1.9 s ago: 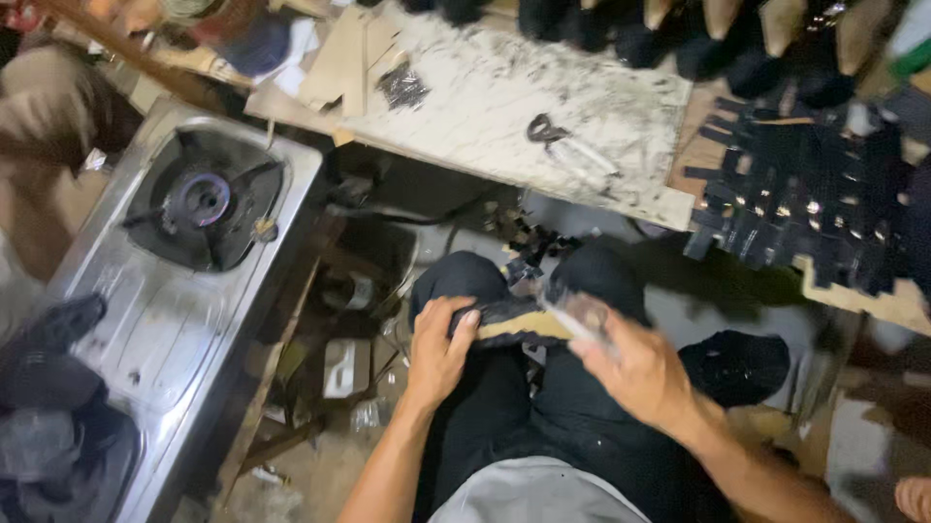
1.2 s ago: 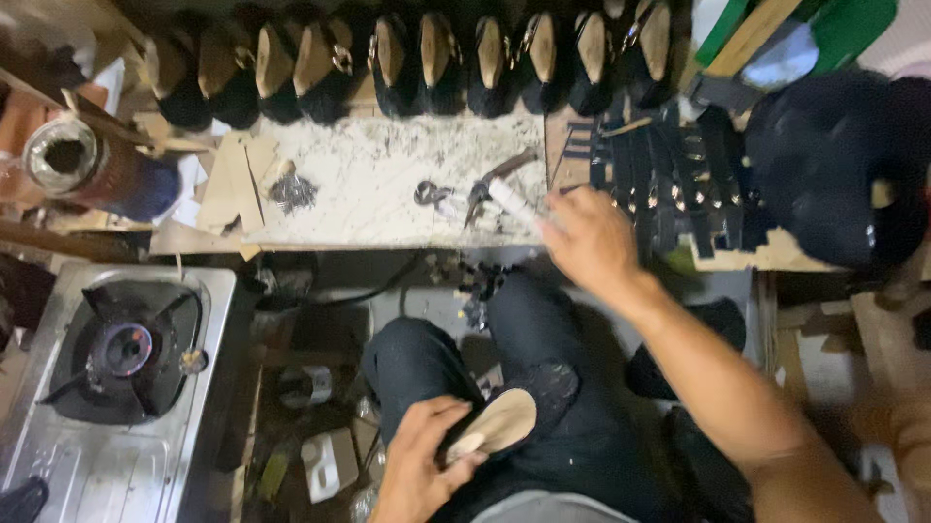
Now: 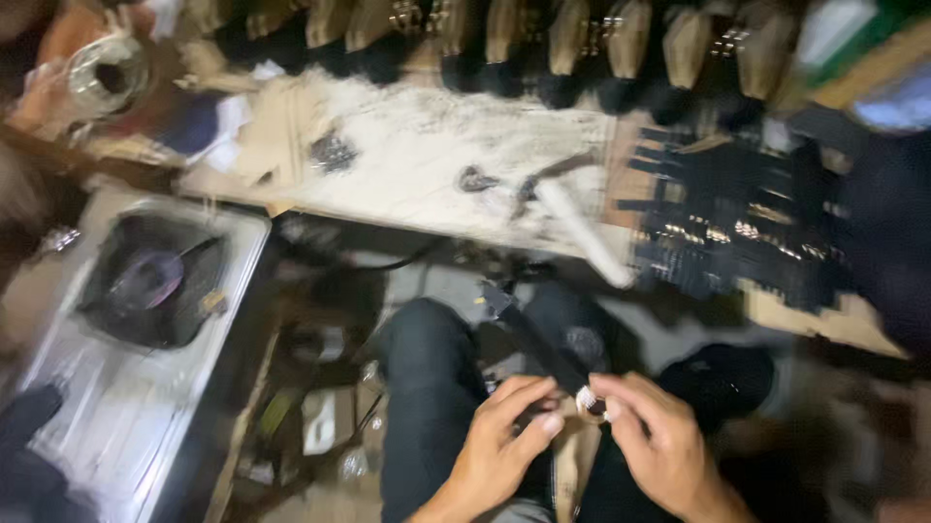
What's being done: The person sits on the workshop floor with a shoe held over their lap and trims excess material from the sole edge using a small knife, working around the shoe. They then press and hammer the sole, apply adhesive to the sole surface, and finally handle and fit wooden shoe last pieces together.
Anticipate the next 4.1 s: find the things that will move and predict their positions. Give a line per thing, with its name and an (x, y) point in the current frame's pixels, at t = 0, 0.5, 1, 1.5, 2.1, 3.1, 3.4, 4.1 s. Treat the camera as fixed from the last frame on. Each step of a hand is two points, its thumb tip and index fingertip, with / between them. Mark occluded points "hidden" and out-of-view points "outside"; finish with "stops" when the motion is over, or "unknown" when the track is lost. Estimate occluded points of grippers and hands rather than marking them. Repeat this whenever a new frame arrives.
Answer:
black lace shoe on a wooden last: (579, 414) (557, 397) (524, 424) (578, 412) (578, 412) (546, 421) (541, 425) (525, 443)
black strap with gold buckle: (560, 370) (170, 314) (302, 341) (557, 418) (589, 435) (537, 439) (535, 448) (529, 473)
left hand: (549, 423)/(550, 394) (120, 296)/(130, 305) (287, 352)/(308, 342) (532, 413)/(545, 408) (529, 420)/(535, 427) (521, 427)/(530, 420) (520, 439)/(527, 425) (497, 444)/(502, 444)
right hand: (618, 402)/(606, 377) (550, 403)/(548, 363) (532, 414)/(538, 366) (622, 477)/(616, 433) (649, 458)/(646, 466) (578, 466)/(579, 466) (576, 467)/(577, 466) (567, 481)/(570, 481)

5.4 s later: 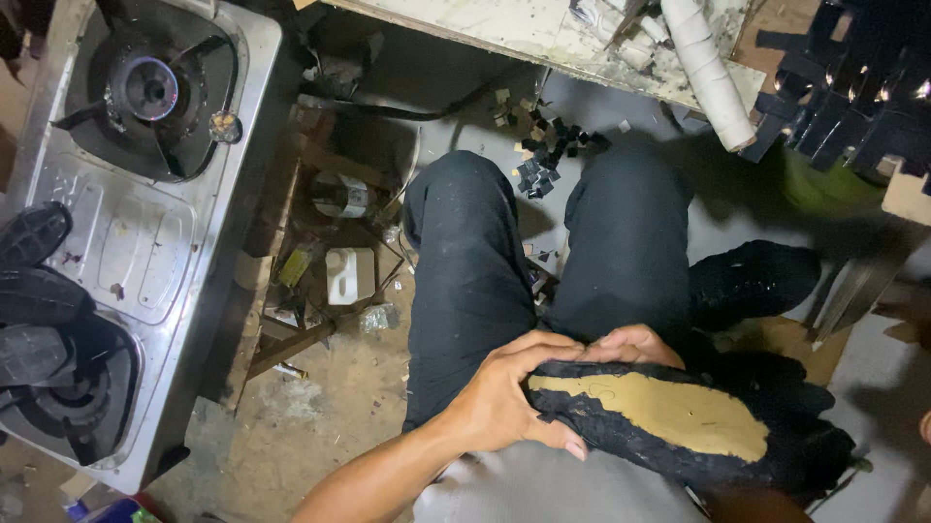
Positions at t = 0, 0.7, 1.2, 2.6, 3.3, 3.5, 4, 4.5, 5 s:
black lace shoe on a wooden last: (655, 417) (536, 272) (497, 272) (506, 267) (531, 231) (534, 234) (543, 252) (509, 249) (501, 249)
hammer with white wrapped handle: (701, 58) (701, 58) (701, 58) (701, 58) (722, 305) (619, 297) (635, 359) (621, 363) (621, 363)
black strap with gold buckle: hidden (496, 283) (474, 283) hidden hidden hidden hidden (482, 257) (478, 255)
left hand: (576, 454)/(578, 356) (499, 304)/(501, 238) (495, 310)/(481, 246) (500, 302)/(484, 262) (512, 268)/(487, 224) (514, 272)/(491, 229) (518, 283)/(498, 236) (508, 281)/(481, 236) (497, 276)/(481, 235)
right hand: (623, 379)/(607, 341) (528, 309)/(523, 284) (490, 291)/(480, 278) (535, 257)/(534, 228) (653, 306)/(651, 295) (609, 315)/(628, 276) (583, 335)/(566, 305) (512, 270)/(492, 243) (499, 269)/(493, 255)

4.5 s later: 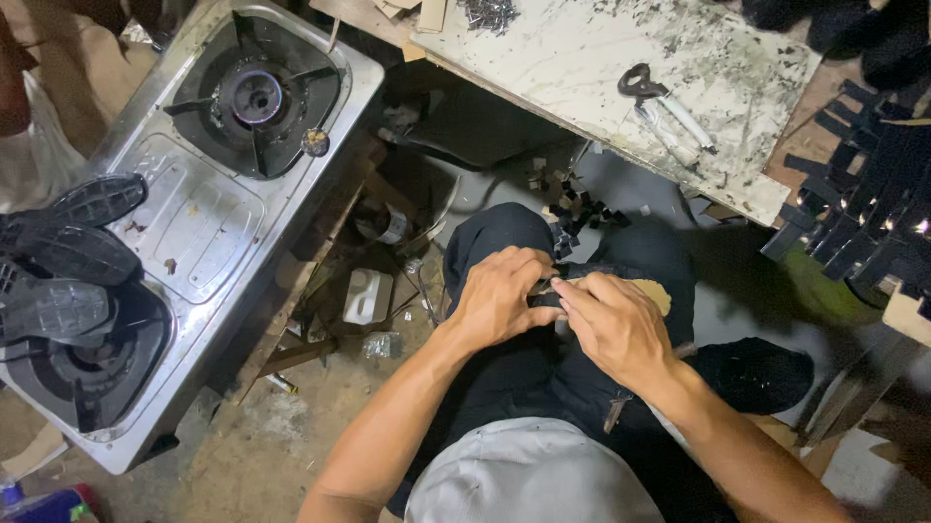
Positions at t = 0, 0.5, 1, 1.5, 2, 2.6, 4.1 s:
black lace shoe on a wooden last: (582, 288) (577, 288) (567, 287) (573, 294) (584, 292) (597, 297) (598, 315)
hammer with white wrapped handle: (658, 414) (658, 414) (658, 414) (658, 414) (658, 414) (743, 479) (667, 447)
black strap with gold buckle: (544, 293) (541, 291) (549, 295) (537, 301) hidden hidden (574, 289)
left hand: (564, 319)/(546, 275) (552, 313)/(545, 274) (556, 321)/(547, 280) (545, 320)/(541, 286) (549, 314)/(544, 281) (567, 326)/(553, 286) (566, 336)/(572, 291)
right hand: (570, 310)/(558, 282) (557, 307)/(556, 293) (556, 298)/(572, 270) (555, 301)/(553, 294) (568, 338)/(563, 306) (664, 441)/(670, 403) (651, 450)/(671, 412)

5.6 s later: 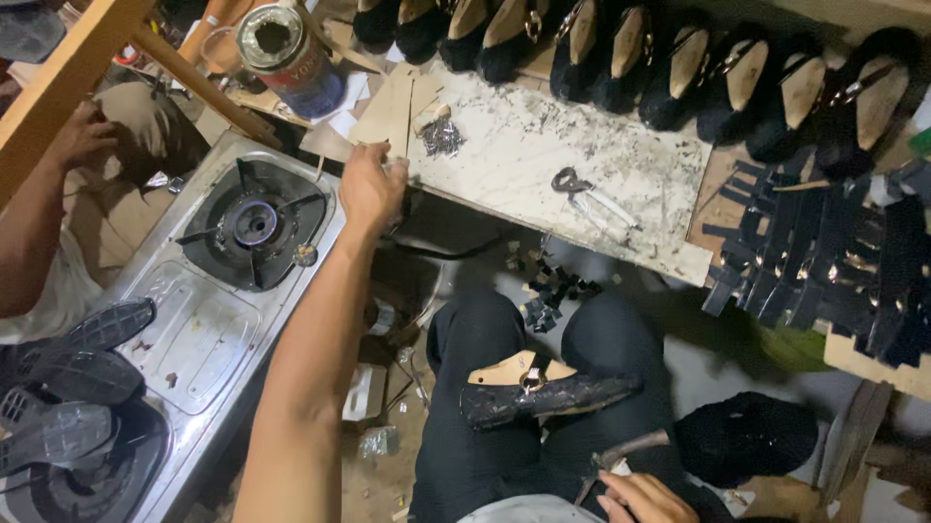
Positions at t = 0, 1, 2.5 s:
hammer with white wrapped handle: (626, 477) (658, 487) (658, 487)
tapered tan cardboard strip: (390, 123) (550, 285) (600, 395)
left hand: (411, 149)/(392, 135) (533, 334)/(549, 327) (551, 426)/(567, 409)
right hand: (596, 491)/(596, 460) (600, 363)/(613, 324) (625, 396)/(622, 348)

